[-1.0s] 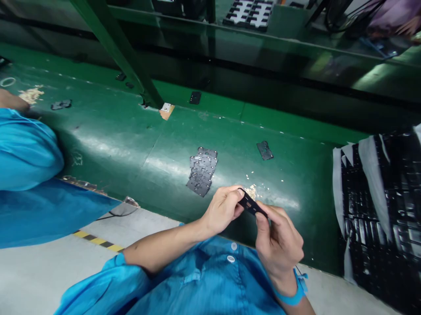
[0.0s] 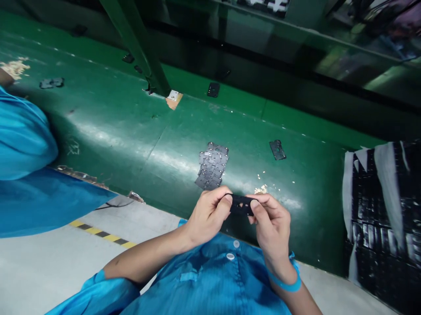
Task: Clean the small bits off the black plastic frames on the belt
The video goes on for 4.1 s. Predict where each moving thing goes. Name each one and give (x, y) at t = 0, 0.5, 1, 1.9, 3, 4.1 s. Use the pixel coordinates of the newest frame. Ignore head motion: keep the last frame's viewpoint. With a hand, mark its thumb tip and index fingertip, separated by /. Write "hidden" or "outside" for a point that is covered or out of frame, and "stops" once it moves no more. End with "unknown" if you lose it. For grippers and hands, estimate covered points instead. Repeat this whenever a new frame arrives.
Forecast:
black plastic frame: (241, 205) (218, 209) (204, 182) (203, 168) (204, 173) (204, 173)
black plastic frame: (278, 150) (278, 150) (278, 150) (278, 150) (300, 189) (287, 197)
left hand: (230, 194)/(226, 212) (211, 206)/(216, 208) (198, 188)/(203, 175) (207, 169)/(208, 159) (328, 202)/(305, 196) (295, 202)/(284, 204)
right hand: (252, 200)/(245, 200) (225, 200)/(222, 205) (208, 197)/(213, 177) (236, 192)/(231, 180) (322, 209)/(321, 194) (301, 205)/(297, 197)

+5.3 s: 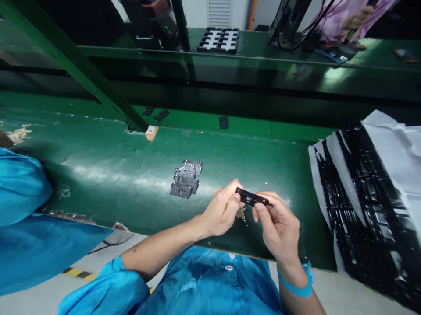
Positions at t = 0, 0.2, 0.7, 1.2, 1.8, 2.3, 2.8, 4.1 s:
black plastic frame: (252, 198) (267, 194) (262, 197) (257, 205) (249, 208) (243, 207) (234, 208) (180, 193)
left hand: (241, 194)/(242, 202) (246, 205)/(249, 206) (252, 194)/(250, 209) (250, 202)/(243, 217) (240, 202)/(236, 217) (233, 197)/(230, 213) (228, 192)/(220, 208) (172, 193)/(179, 190)
right hand: (258, 203)/(252, 200) (273, 199)/(268, 199) (272, 199)/(264, 190) (271, 202)/(262, 201) (261, 203)/(256, 208) (255, 207)/(249, 207) (243, 217)/(238, 205) (224, 178)/(226, 176)

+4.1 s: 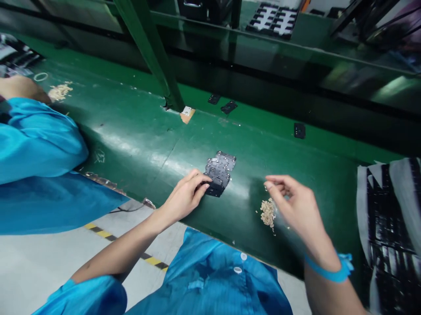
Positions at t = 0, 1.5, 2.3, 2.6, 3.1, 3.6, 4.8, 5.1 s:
black plastic frame: (299, 130) (326, 146) (304, 143) (296, 142) (287, 172) stops
black plastic frame: (214, 99) (229, 105) (242, 113) (269, 136) (271, 154) (266, 156) stops
black plastic frame: (229, 107) (245, 109) (243, 116) (267, 140) (273, 178) stops
black plastic frame: hidden hidden hidden (298, 140) (327, 159) (323, 211) (314, 225) (311, 220)
left hand: (206, 185)/(212, 183) (249, 120)/(236, 108) (249, 119)/(246, 108) (268, 145)/(271, 136) (277, 155)/(278, 148) (322, 217)/(299, 210) (300, 225)/(288, 230) (298, 222)/(287, 227)
right hand: (267, 183)/(265, 180) (329, 132)/(331, 133) unknown

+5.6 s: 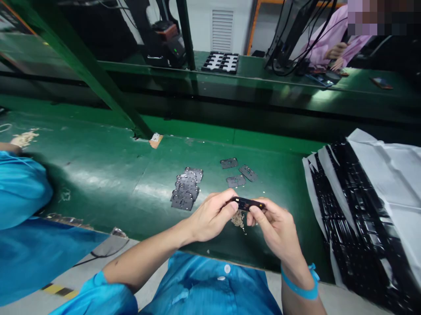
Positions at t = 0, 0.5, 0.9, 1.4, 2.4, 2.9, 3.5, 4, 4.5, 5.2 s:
black plastic frame: (247, 204) (243, 207) (243, 207) (243, 206) (274, 209) (266, 210) (251, 204) (266, 203) (242, 199) (247, 217)
left hand: (239, 202)/(234, 212) (233, 197)/(229, 212) stops
right hand: (252, 207)/(246, 209) (246, 211)/(241, 217) (245, 211)/(241, 219) (248, 210)/(244, 217) (276, 215)/(272, 219) (271, 214)/(263, 215) (254, 210)/(249, 211) (267, 209)/(263, 212) (263, 212)/(256, 201) (259, 213)/(252, 212)

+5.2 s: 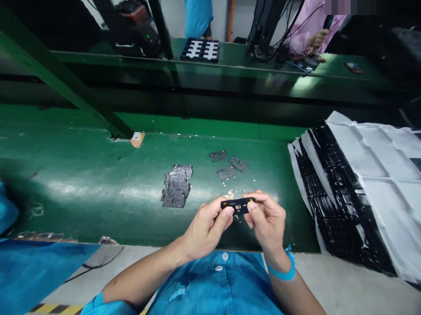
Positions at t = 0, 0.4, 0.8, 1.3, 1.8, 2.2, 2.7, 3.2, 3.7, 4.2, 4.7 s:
black plastic frame: (238, 206) (238, 209) (232, 207) (234, 205) (235, 205) (236, 206) (240, 201) (240, 195) (234, 195) (231, 197) (225, 197)
left hand: (233, 208)/(230, 222) (232, 210)/(228, 224) (225, 203)/(223, 216) (225, 209)/(223, 218) (228, 206)/(229, 210) (228, 201)/(232, 208) (233, 215)/(237, 207) (231, 193)/(234, 193) (230, 193)/(229, 195) (226, 188)/(231, 194) (218, 187)/(219, 200)
right hand: (249, 200)/(243, 200) (250, 200)/(248, 208) (244, 198)/(244, 206) (245, 199)/(242, 203) (246, 207)/(243, 203) (246, 207)/(242, 202) (250, 202)/(247, 198) (249, 197)/(247, 193) (246, 197)/(244, 193) (242, 200)/(240, 196) (235, 201)/(231, 198)

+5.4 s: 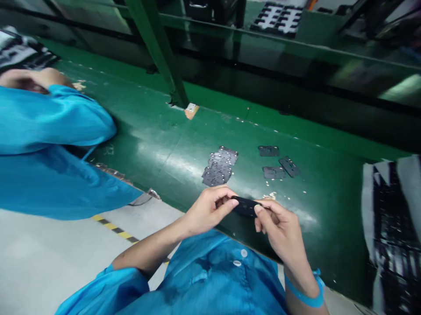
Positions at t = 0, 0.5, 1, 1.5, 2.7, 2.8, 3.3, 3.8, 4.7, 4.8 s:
black plastic frame: (245, 207) (210, 185) (215, 186) stops
black plastic frame: hidden hidden hidden hidden (284, 194) (284, 203) (278, 209) (282, 211) stops
left hand: (237, 200)/(237, 206) (205, 181)/(205, 174) (249, 136)/(246, 137) (306, 123)/(297, 106) (287, 201)/(282, 195) (285, 206)/(276, 210) (280, 214)/(266, 220) (280, 218)/(267, 222) (280, 214)/(274, 219) (280, 214)/(273, 219)
right hand: (255, 205)/(250, 205) (238, 204)/(233, 202) (286, 206)/(277, 202) (310, 213)/(300, 207) (289, 206)/(295, 199) (293, 203)/(303, 191) (292, 206)/(287, 204) (295, 208)/(285, 211) (295, 206)/(287, 208) (295, 205)/(288, 210)

